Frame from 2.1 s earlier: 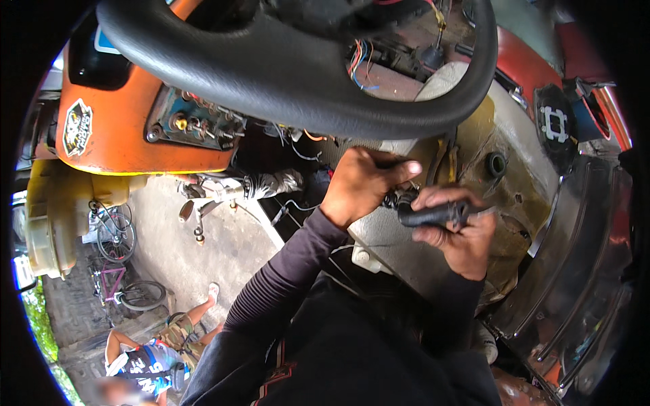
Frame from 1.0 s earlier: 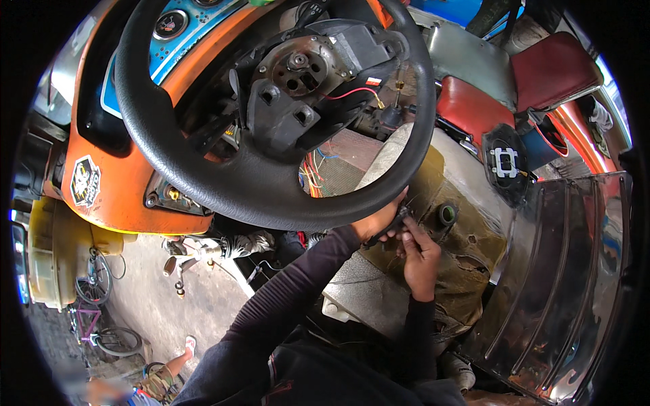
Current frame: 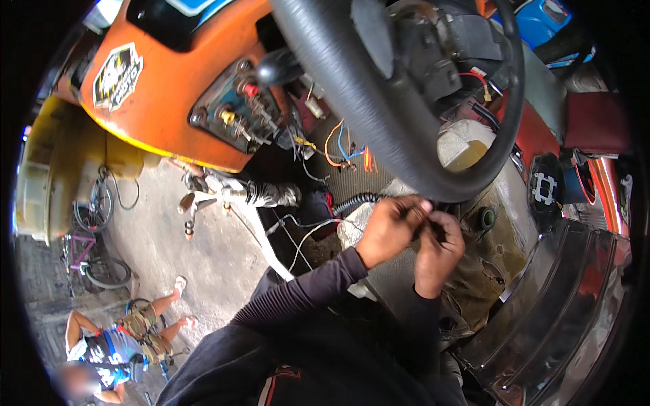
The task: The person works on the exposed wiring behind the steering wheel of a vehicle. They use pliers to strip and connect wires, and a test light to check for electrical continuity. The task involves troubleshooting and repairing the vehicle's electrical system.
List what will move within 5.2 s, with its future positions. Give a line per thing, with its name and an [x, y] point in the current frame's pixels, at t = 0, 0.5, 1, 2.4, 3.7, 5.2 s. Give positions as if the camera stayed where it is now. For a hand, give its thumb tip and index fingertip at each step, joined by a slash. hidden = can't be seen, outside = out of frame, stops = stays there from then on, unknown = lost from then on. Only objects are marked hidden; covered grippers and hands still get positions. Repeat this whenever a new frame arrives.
bundle of multicolored wires: [353, 152] [366, 137] [337, 141] [367, 130] stops
left hand: [429, 205]/[430, 207] [329, 144]/[325, 160] [332, 147]/[323, 144] [344, 129]/[334, 126] [304, 309]/[306, 306] [325, 269]/[325, 268]
right hand: [423, 222]/[429, 217] [378, 118]/[374, 111] [339, 127]/[344, 122] [411, 168]/[407, 165] [317, 340]/[319, 338] [337, 341]/[339, 338]

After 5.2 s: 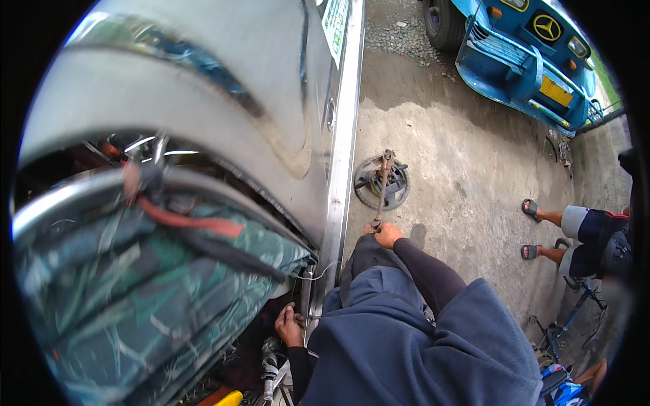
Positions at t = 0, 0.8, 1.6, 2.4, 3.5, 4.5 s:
left hand: [288, 305]/[294, 303] [280, 325]/[285, 320] [282, 325]/[287, 320] [282, 324]/[288, 319] [287, 342]/[288, 337] [229, 359]/[233, 351]
right hand: [377, 235]/[379, 232] [354, 280]/[356, 272] [318, 296]/[319, 290] [323, 304]/[328, 300] [249, 311]/[248, 307] [172, 293]/[171, 288]

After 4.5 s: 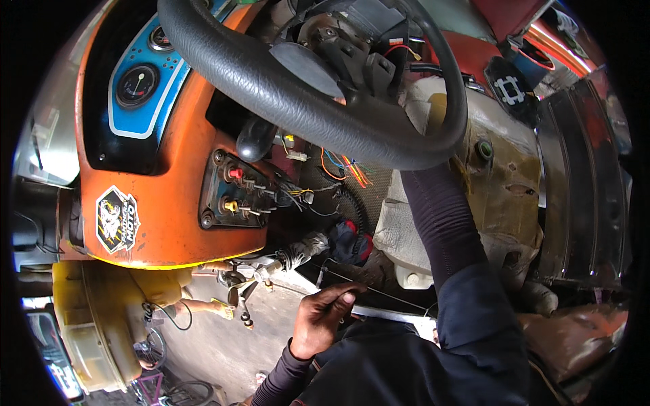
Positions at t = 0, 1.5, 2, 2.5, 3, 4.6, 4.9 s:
bundle of multicolored wires: [345, 167] [384, 149] [380, 149] [379, 147] [380, 144] [394, 160] [383, 162]
thin white lead wire: hidden [362, 239] [353, 245] [351, 256] [330, 262] [352, 244] [350, 245]
left hand: [354, 295]/[362, 288] [387, 159]/[391, 159] [381, 166]/[386, 167] [370, 167]/[378, 170] [358, 193]/[364, 186] [372, 150]/[383, 147] [372, 142]/[381, 139]
right hand: [372, 103]/[377, 100] [399, 110]/[383, 112] [380, 147]/[379, 139] [383, 150]/[377, 135] [380, 151]/[375, 139] [396, 141]/[387, 137] [401, 138]/[394, 135]

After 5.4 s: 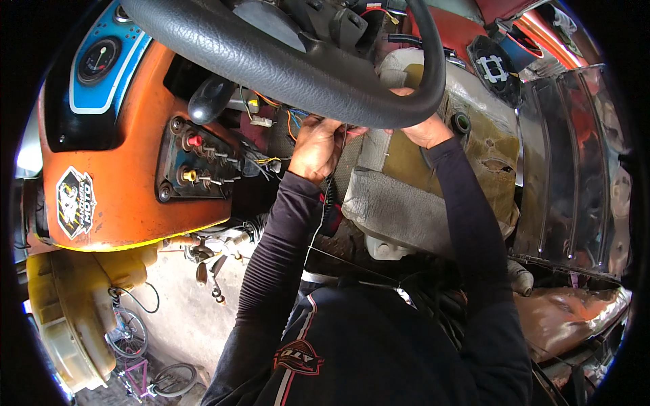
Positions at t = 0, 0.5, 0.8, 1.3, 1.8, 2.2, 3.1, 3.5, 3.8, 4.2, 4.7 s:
bundle of multicolored wires: [350, 128] [367, 116] [372, 117] [353, 133] [341, 85] [345, 82] [360, 134] [357, 136] [362, 130] [349, 128] [342, 144]
thin white lead wire: [320, 221] [327, 224] [329, 221] [329, 219] [329, 215] [337, 215] [334, 220] [331, 217] [327, 213] [313, 217] [305, 184]
left hand: [344, 107]/[352, 102] [343, 106]/[353, 106] [346, 106]/[353, 105] [343, 110]/[346, 102] [332, 111]/[336, 104] [348, 112]/[349, 104] [351, 113]/[352, 106] [346, 112]/[347, 104] [340, 114]/[344, 108] [331, 116]/[337, 117] [319, 124]/[324, 124]
right hand: [377, 110]/[374, 110] [402, 115]/[388, 109] [395, 106]/[387, 110] [397, 126]/[388, 122] [395, 125]/[385, 120] [390, 127]/[382, 125] [387, 122]/[379, 120] [430, 124]/[425, 118] [451, 144]/[446, 137] [322, 238]/[317, 231] [303, 176]/[305, 168]

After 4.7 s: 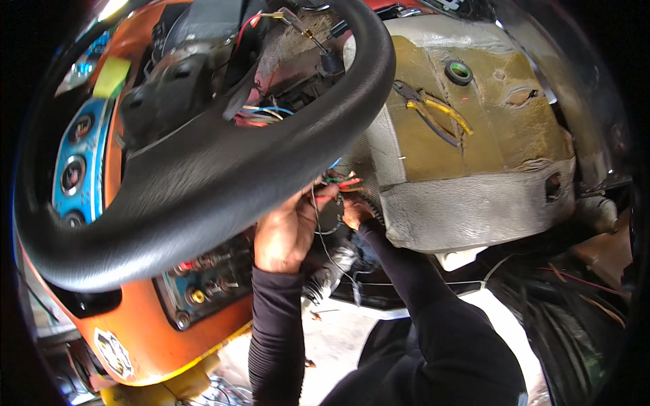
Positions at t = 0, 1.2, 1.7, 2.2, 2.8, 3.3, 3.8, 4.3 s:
black test light with coiled cord: hidden [461, 78] [314, 25] [194, 29] [169, 39] [167, 36] [368, 81] [400, 164]
bundle of multicolored wires: [340, 179] [333, 181] [305, 183] hidden hidden hidden hidden [309, 179]
thin white lead wire: [323, 242] [340, 286] [339, 282] hidden hidden hidden [334, 275] [329, 274]
black steering column switch stalk: hidden [160, 54] [160, 54] [162, 58] [138, 68] [134, 64] hidden hidden
left hand: [303, 172]/[310, 168] [314, 178]/[322, 178] [313, 226]/[312, 210] [308, 210]/[317, 195] [307, 207]/[319, 192] [311, 214]/[321, 198] [305, 209]/[309, 192] [308, 180]/[320, 180]
right hand: [346, 210]/[344, 201] [447, 46]/[443, 54] [251, 24]/[249, 29] [174, 44]/[176, 50] [147, 57]/[151, 62] [145, 50]/[147, 56] [340, 59]/[336, 66] [359, 144]/[337, 142]

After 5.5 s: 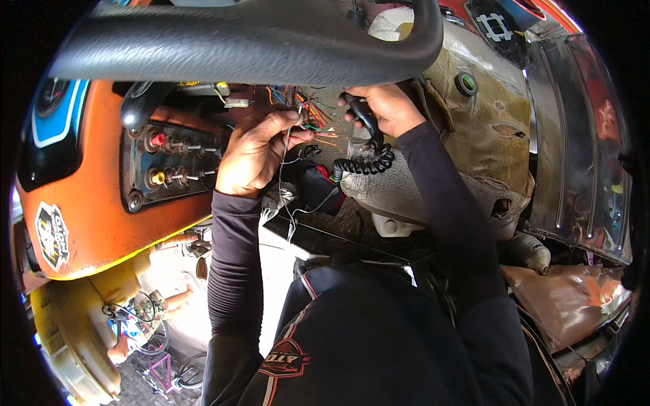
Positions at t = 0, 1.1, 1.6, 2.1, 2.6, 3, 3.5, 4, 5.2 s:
black test light with coiled cord: [364, 116] [395, 148] [389, 154] [387, 164] [378, 155] [393, 151] [380, 140] [382, 133] [404, 115]
bundle of multicolored wires: [313, 120] [328, 117] [325, 123] [333, 119] [330, 116] [323, 121] [322, 124] [321, 124] [316, 114]
thin white lead wire: [281, 188] [298, 180] [305, 179] [309, 193] [307, 205] [303, 200] [301, 194] [298, 193] [292, 209]
left hand: [282, 114]/[293, 107] [297, 109]/[303, 97] [294, 107]/[299, 98] [300, 101]/[303, 92] [305, 99]/[308, 91] [298, 105]/[303, 96] [297, 108]/[302, 95] [297, 105]/[306, 93] [307, 101]/[319, 106]
right hand: [348, 87]/[343, 89] [382, 111]/[367, 101] [375, 124]/[359, 115] [376, 133]/[363, 120] [366, 143]/[363, 119] [380, 141]/[371, 124] [354, 134]/[340, 117] [362, 133]/[347, 115] [379, 120]/[367, 103]

